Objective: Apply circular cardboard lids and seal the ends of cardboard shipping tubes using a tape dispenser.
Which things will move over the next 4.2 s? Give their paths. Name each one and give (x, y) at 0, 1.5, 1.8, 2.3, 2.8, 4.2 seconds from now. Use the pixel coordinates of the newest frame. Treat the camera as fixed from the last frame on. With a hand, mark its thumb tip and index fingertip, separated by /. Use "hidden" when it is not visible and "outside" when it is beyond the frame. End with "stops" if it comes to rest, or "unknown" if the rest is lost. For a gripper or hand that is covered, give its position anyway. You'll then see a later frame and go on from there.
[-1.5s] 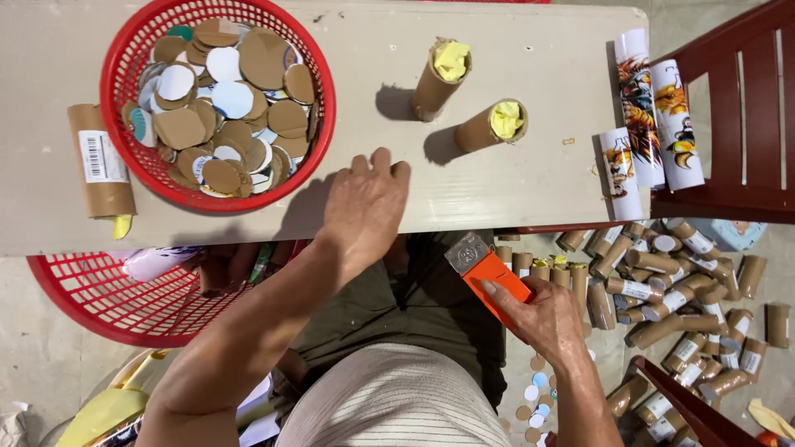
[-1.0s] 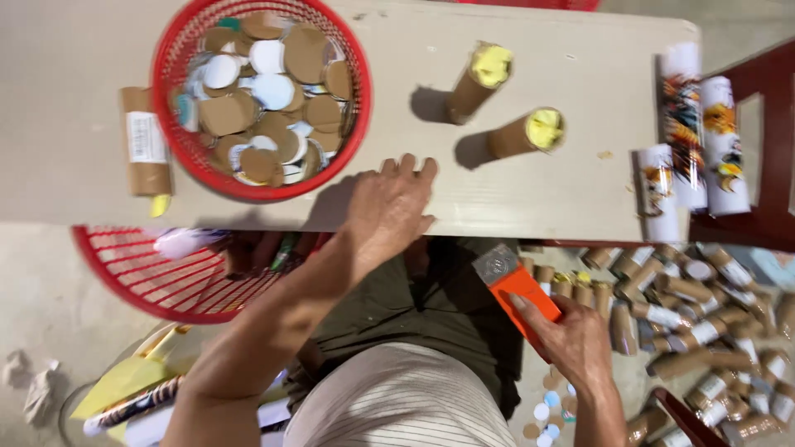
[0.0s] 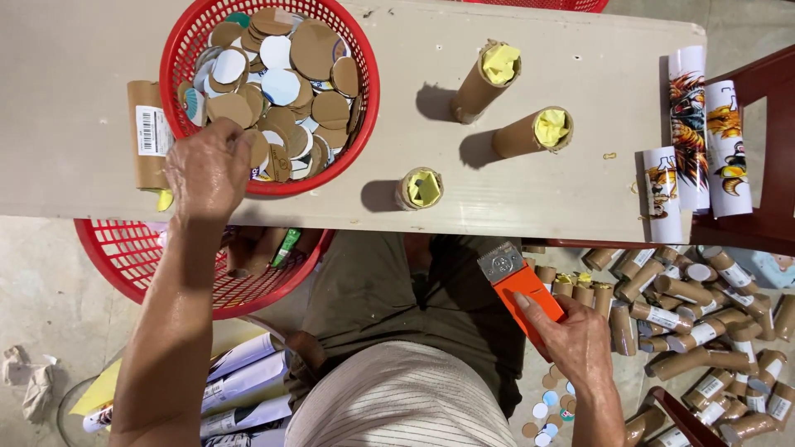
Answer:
orange tape dispenser: (522, 291) (502, 301) (475, 312) (473, 300) (499, 276) (485, 234)
brown cardboard lid: (252, 149) (420, 189) (420, 189) (420, 189) (420, 189) (410, 193)
left hand: (252, 137)/(240, 140) (405, 217)/(405, 214) (420, 260)/(432, 281) (411, 256)/(427, 271) (388, 179)/(390, 186) (440, 208)/(416, 169)
right hand: (523, 301)/(544, 306) (510, 325)/(530, 295) (481, 342)/(505, 302) (478, 326)/(498, 297) (499, 296)/(516, 284) (474, 251)/(511, 247)

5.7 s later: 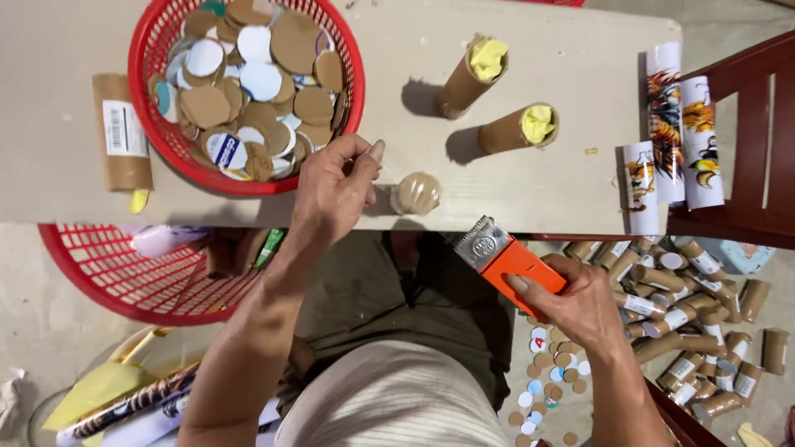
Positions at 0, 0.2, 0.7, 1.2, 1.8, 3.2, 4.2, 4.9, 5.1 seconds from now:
orange tape dispenser: (512, 266) (500, 254) (475, 234) (485, 226) (510, 241) (471, 273) hidden (497, 284) (494, 284)
pale blue cardboard lid: hidden hidden hidden hidden hidden hidden (474, 111) (545, 130) (543, 129)
left hand: (377, 149)/(373, 169) (378, 147)/(373, 167) (391, 184)/(366, 149) (437, 204)/(416, 170) (428, 212)/(398, 183) (310, 110)/(286, 87) (510, 151)/(488, 69) (541, 159)/(560, 103) (539, 154)/(550, 112)
right hand: (516, 280)/(530, 278) (500, 264)/(517, 262) (471, 243)/(489, 250) (471, 253)/(516, 251) (503, 254)/(529, 261) (477, 282)/(474, 286) unknown

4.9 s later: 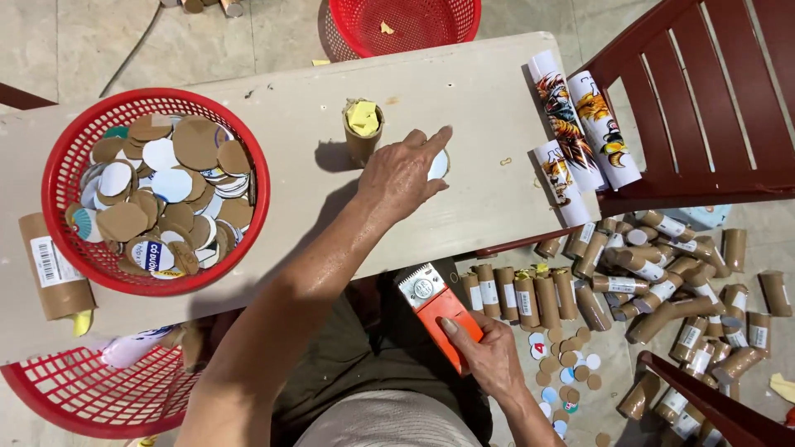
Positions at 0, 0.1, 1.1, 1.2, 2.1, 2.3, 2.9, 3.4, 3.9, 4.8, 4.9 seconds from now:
orange tape dispenser: (441, 313) (438, 314) (428, 315) (428, 315) (412, 336) (410, 317) (435, 273) (408, 258) (413, 266) (442, 285) (446, 298)
cardboard tube with yellow stuffing: (425, 171) (424, 172) (350, 232) (350, 232) (344, 229) (344, 229) (344, 229) (344, 229) (349, 234) (346, 244) (335, 244)
pale blue cardboard lid: (434, 164) (433, 163) (353, 225) (353, 225) (347, 224) (347, 224) (347, 224) (347, 224) (354, 224) (352, 238) (343, 239)
left hand: (442, 189)/(442, 137) (439, 185)/(437, 146) (379, 243)/(351, 208) (379, 244)/(352, 205) (357, 302)/(366, 313) (332, 272)/(339, 282) (318, 188)/(320, 201) (327, 209)/(293, 175) (380, 235)/(349, 201) (353, 273)/(360, 187) (354, 285)/(339, 186)
right hand: (445, 322)/(448, 336) (442, 324)/(446, 338) (433, 326)/(436, 329) (433, 325)/(435, 328) (417, 357)/(428, 332) (416, 339)/(430, 331) (435, 281)/(451, 292) (404, 265)/(420, 267) (409, 266)/(415, 269) (436, 291)/(469, 301) (449, 311)/(474, 313)

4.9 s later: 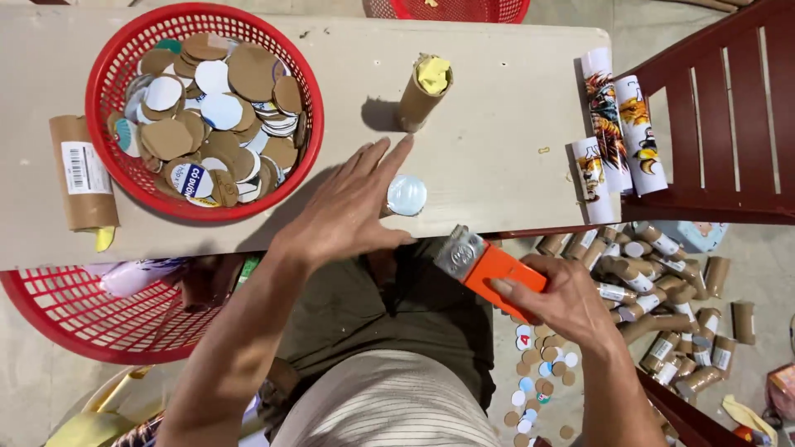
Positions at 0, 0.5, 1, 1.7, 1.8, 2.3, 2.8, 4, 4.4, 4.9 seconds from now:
orange tape dispenser: (491, 269) (480, 289) (503, 253) (465, 226) (466, 226) (466, 232) (509, 282) (505, 280) (504, 281) (505, 272)
cardboard tube with yellow stuffing: (396, 200) (396, 200) (396, 200) (396, 200) (396, 200) (408, 198) (410, 184) (384, 188) stops
pale blue cardboard lid: (406, 195) (406, 195) (406, 195) (406, 195) (406, 195) (413, 192) (422, 170) hidden hidden hidden
left hand: (406, 243)/(405, 141) (425, 249)/(437, 245) (379, 158)/(375, 166) (391, 180)/(360, 141) (411, 186)/(373, 141) (436, 196)/(415, 168) (420, 205)/(391, 178) (367, 178)/(334, 131) (291, 123)/(266, 80) (279, 115)/(277, 80)
right hand: (498, 282)/(513, 288) (488, 306)/(494, 287) (506, 263)/(516, 256) (466, 235)/(484, 247) (466, 234)/(485, 249) (465, 243)/(501, 241) (508, 291)/(527, 310) (512, 286)/(523, 301) (508, 286)/(522, 291) unknown

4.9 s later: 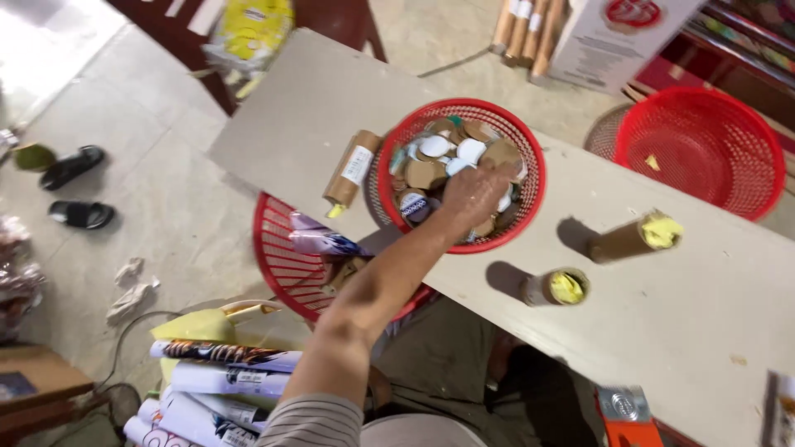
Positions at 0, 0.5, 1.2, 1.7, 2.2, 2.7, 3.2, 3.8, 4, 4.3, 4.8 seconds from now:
orange tape dispenser: (610, 438) (614, 431) outside outside (573, 433) (605, 415) (582, 362) (584, 355) (590, 350) (605, 387) (606, 437)
cardboard tube with yellow stuffing: (553, 288) (553, 288) (555, 288) (558, 290) (558, 290) (558, 290) (558, 290) (546, 295) (540, 297) (543, 301) (554, 299)
white cardboard lid: hidden (530, 213) (567, 286) (563, 293) (574, 286) (574, 286) (574, 286) (558, 291) (552, 293) (553, 299) (569, 297)
left hand: (495, 191)/(509, 169) (536, 222)/(525, 219) (562, 314)/(572, 274) (563, 327)/(574, 273) (545, 339)/(548, 362) (549, 258)/(541, 262) (544, 260)/(537, 268) (564, 316)/(552, 270) (565, 312)/(549, 270) (541, 321)/(573, 270) (573, 341)/(564, 332)

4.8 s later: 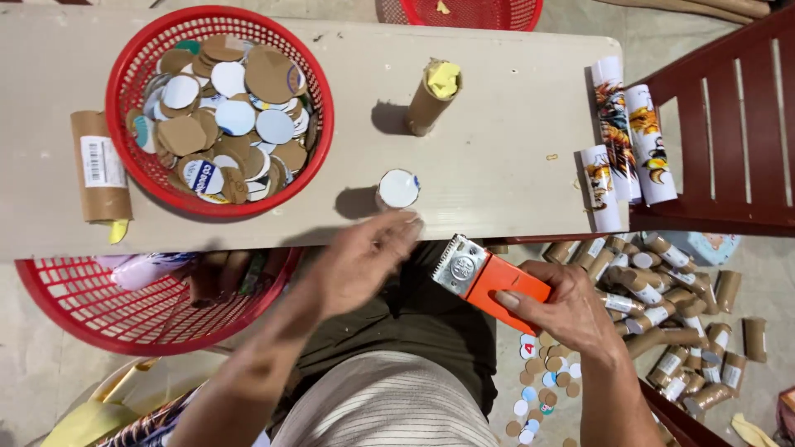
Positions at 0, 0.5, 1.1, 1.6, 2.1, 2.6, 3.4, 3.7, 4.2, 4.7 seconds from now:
orange tape dispenser: (493, 283) (470, 272) (465, 286) (455, 278) (483, 237) (459, 229) (478, 241) (474, 300) (470, 386) (425, 318)
cardboard tube with yellow stuffing: (394, 194) (394, 194) (394, 194) (394, 194) (394, 194) (394, 194) (401, 197) (384, 192) (749, 291) hidden
left hand: (418, 232)/(417, 221) (421, 245)/(433, 256) (413, 248)/(427, 255) (408, 237)/(417, 250) (375, 150)/(376, 163) (397, 189)/(366, 145) (430, 196)/(399, 167) (425, 202)/(400, 184) (728, 342)/(741, 270) (286, 138)/(255, 103)
right hand: (500, 295)/(508, 289) (469, 298)/(491, 270) (468, 300)/(478, 302) (461, 296)/(474, 294) (484, 248)/(496, 258) (459, 235)/(474, 241) (476, 256)/(517, 247) (475, 302)/(497, 329) (443, 330)/(445, 315) (431, 321)/(461, 347)

